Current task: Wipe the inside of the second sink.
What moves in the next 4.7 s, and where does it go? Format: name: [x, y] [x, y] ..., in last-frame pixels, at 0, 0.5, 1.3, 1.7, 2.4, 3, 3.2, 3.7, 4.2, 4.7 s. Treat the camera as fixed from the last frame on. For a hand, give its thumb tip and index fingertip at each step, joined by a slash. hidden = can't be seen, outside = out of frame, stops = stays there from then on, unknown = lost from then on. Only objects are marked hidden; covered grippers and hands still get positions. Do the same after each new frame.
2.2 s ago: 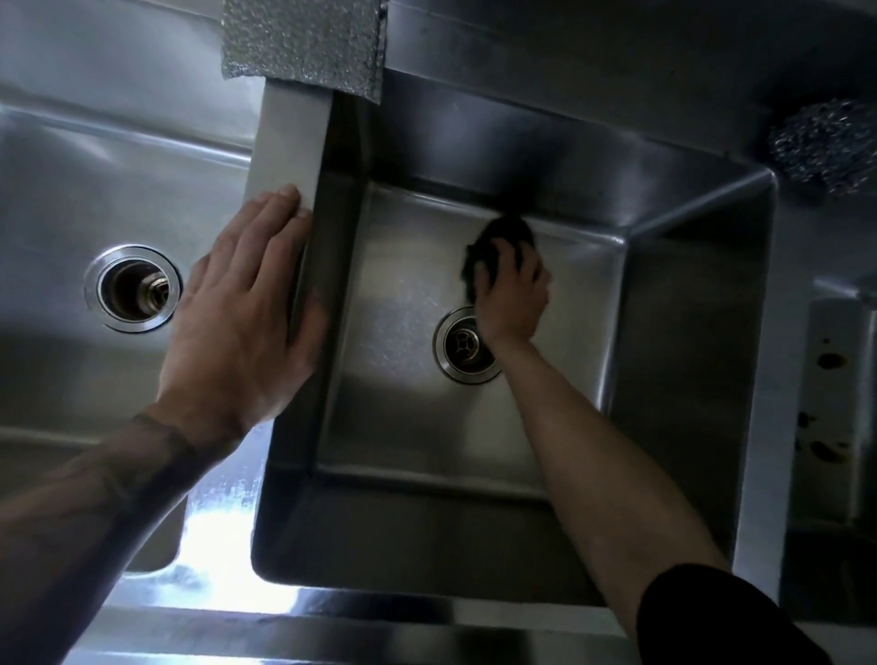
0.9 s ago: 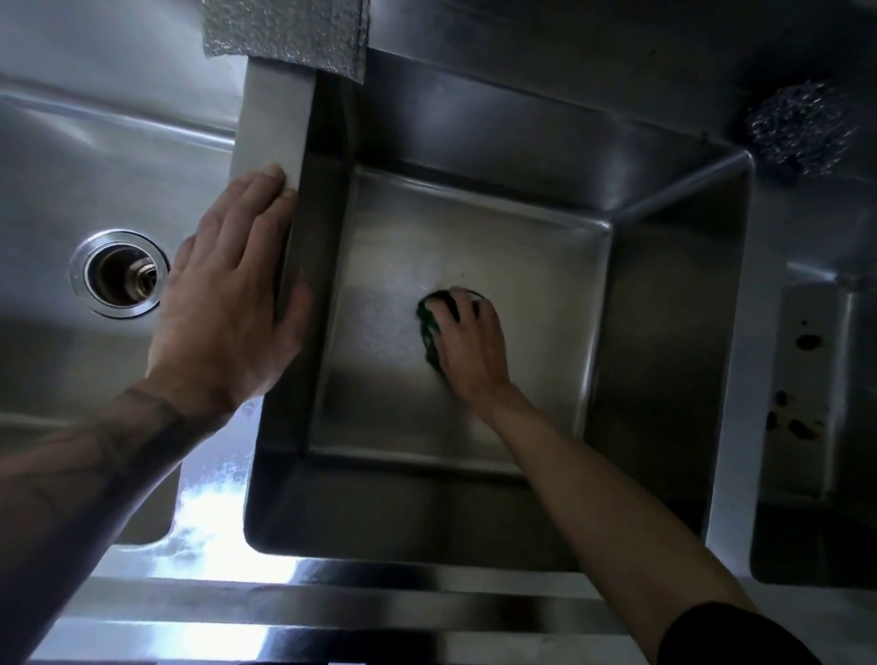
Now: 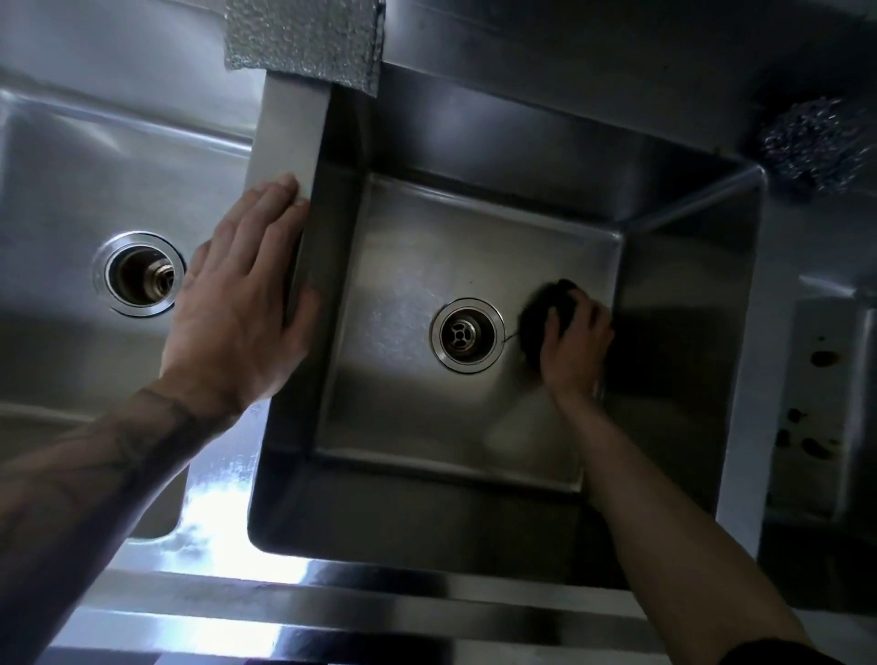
dark green cloth: [547, 318] [484, 255] [357, 185] [351, 196] [340, 254] [329, 281] [333, 305] [321, 320] [312, 353] [309, 399]
left hand: [306, 277]/[296, 203] [307, 272]/[293, 204] [286, 265]/[295, 206] [283, 260]/[281, 200] [279, 261]/[279, 203] stops
right hand: [553, 314]/[571, 297] [462, 275]/[489, 241] [353, 149]/[373, 150] [345, 149]/[358, 147] [329, 221]/[346, 213] [313, 254]/[332, 235] [323, 268]/[339, 260] [307, 289]/[325, 270] [299, 339]/[316, 315] [301, 361]/[318, 352]

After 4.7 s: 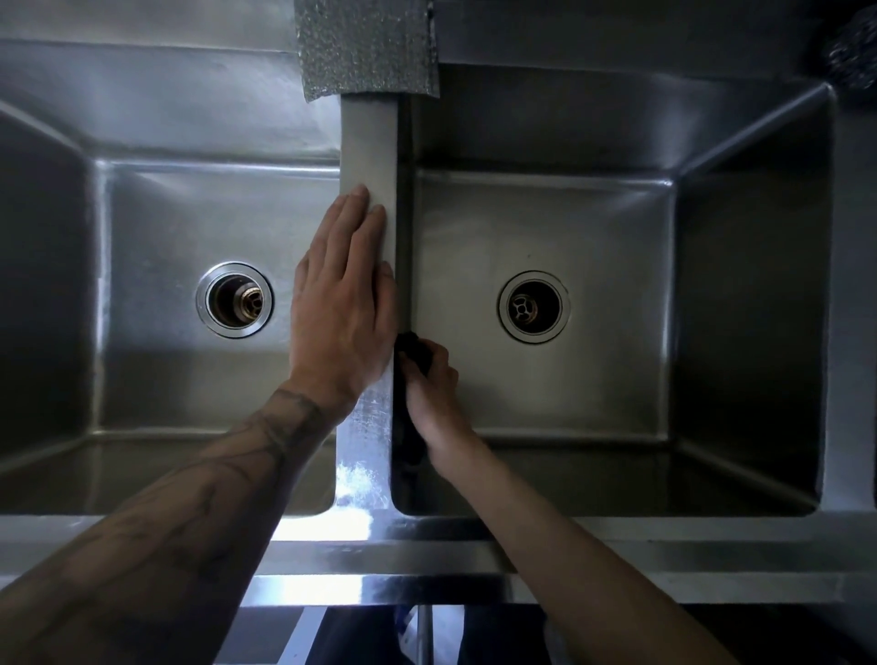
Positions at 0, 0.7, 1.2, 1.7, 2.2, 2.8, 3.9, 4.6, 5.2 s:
dark green cloth: [410, 384] [414, 342] [419, 186] [415, 437] [443, 454] [460, 481] [500, 470] [540, 457] [538, 471]
left hand: [378, 258]/[370, 208] [375, 261]/[368, 210] [376, 259]/[370, 208] [376, 260]/[370, 209] [385, 444]/[373, 390] [403, 492]/[370, 439] stops
right hand: [399, 351]/[408, 341] [404, 296]/[409, 303] [409, 150]/[420, 150] [405, 409]/[409, 388] [414, 437]/[409, 422] [449, 472]/[441, 466] [490, 473]/[477, 461] [523, 462]/[512, 449] [536, 486]/[521, 472]

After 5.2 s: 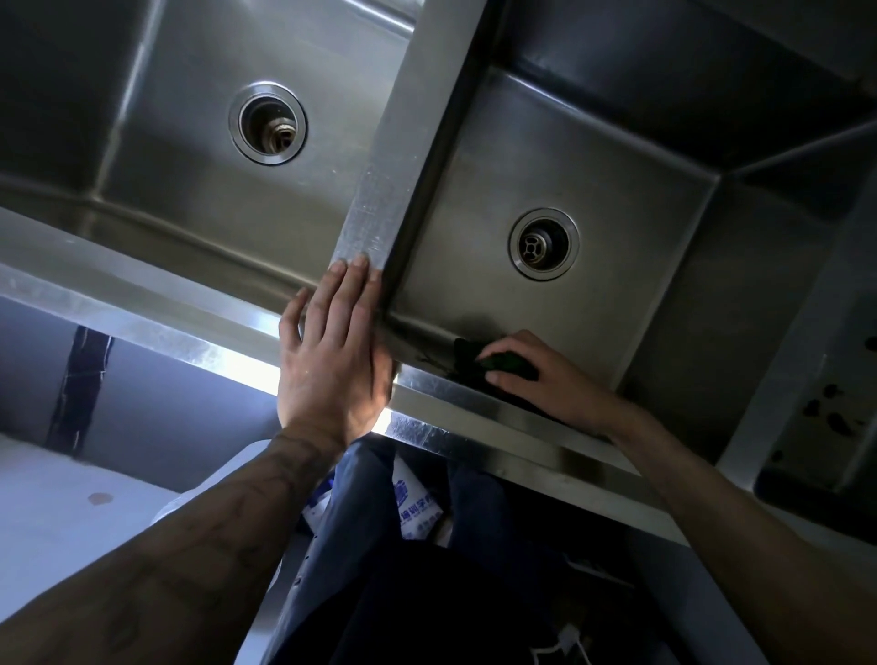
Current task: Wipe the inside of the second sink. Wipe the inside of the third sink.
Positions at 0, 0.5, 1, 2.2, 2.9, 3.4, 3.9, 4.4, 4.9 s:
dark green cloth: [493, 366] [531, 379] [563, 396] [428, 340] [572, 400] [473, 359] [530, 327] [613, 354] [605, 353]
left hand: [379, 331]/[362, 266] [376, 335]/[363, 265] [377, 337]/[363, 266] [372, 336]/[362, 267] [374, 335]/[364, 265] [374, 328]/[363, 268] [531, 318]/[529, 303] [628, 355]/[606, 328] [643, 349]/[603, 338]
right hand: [487, 377]/[479, 363] [523, 384]/[512, 372] [554, 400]/[546, 388] [405, 311]/[406, 309] [560, 399]/[552, 390] [447, 355]/[458, 340] [534, 289]/[518, 288] [808, 366]/[783, 339] [804, 384]/[793, 377]

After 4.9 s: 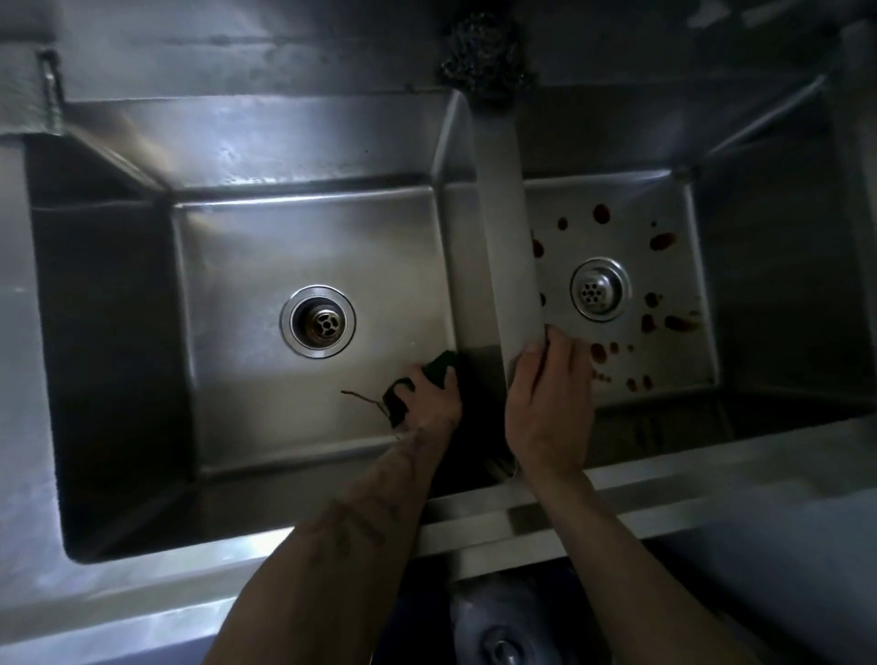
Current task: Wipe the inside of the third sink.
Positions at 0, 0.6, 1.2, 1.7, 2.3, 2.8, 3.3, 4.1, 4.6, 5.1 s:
dark green cloth: [425, 387] [468, 383] [476, 337] [467, 323] [470, 284] [465, 238] [461, 229] [451, 175] [438, 276] [456, 390]
left hand: [451, 366]/[421, 372] [464, 347]/[461, 361] [471, 318]/[468, 319] [466, 300]/[463, 302] [467, 257]/[462, 261] [463, 212]/[468, 215] [449, 198]/[451, 211] [443, 142]/[440, 153] [445, 259]/[430, 258] [470, 384]/[458, 377]

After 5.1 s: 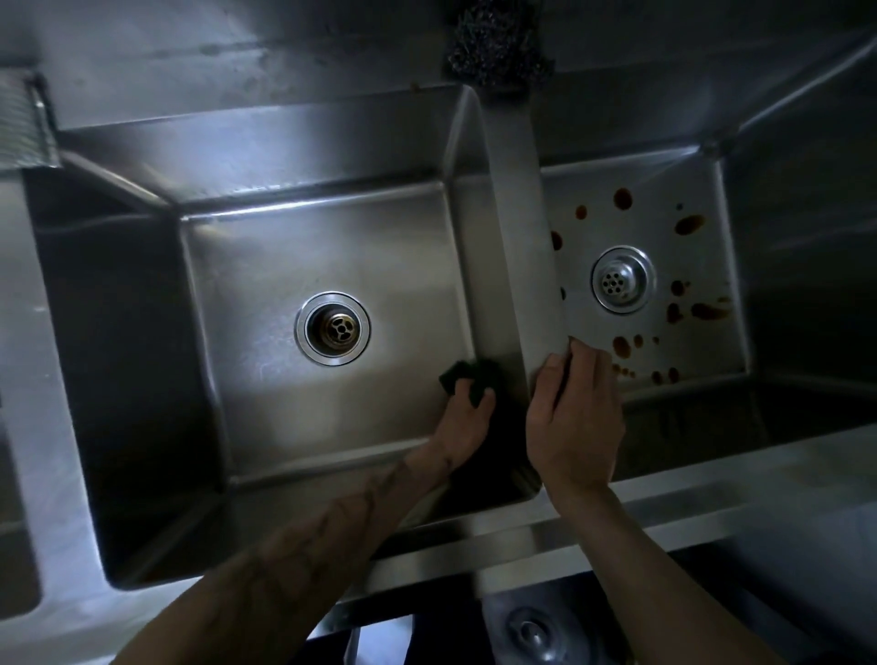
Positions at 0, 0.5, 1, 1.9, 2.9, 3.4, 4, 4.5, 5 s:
dark green cloth: [476, 395] [476, 234] [486, 289] [685, 235] [518, 211] [522, 224] [535, 210] [516, 235] [535, 261]
left hand: [490, 390]/[477, 380] [472, 192]/[468, 203] [485, 251]/[481, 251] [700, 203]/[661, 190] [547, 231]/[523, 190] stops
right hand: [556, 358]/[562, 350] [556, 360]/[564, 351] [559, 359]/[560, 355] [670, 248]/[700, 182] [511, 215]/[528, 196] [519, 242]/[525, 207] [528, 211]/[546, 182] [517, 259]/[522, 220] [539, 275]/[535, 243]

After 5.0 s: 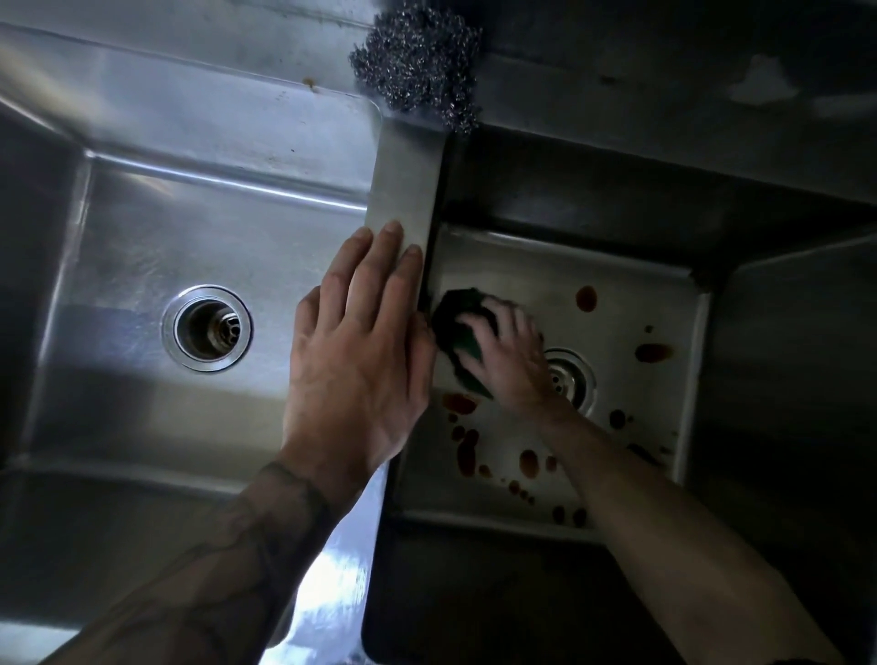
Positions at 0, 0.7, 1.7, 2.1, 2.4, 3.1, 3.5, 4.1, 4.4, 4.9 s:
dark green cloth: [465, 332] [449, 350] [468, 353] [489, 353] [449, 416] [431, 426] [443, 420] [481, 399] [449, 453] [453, 421]
right hand: [463, 349]/[471, 313] [443, 368]/[453, 331] [469, 372]/[478, 335] [484, 368]/[497, 334] [462, 435]/[456, 399] [427, 445]/[427, 404] [447, 447]/[450, 404] [483, 412]/[488, 381] [463, 470]/[451, 440] [462, 436]/[464, 401]

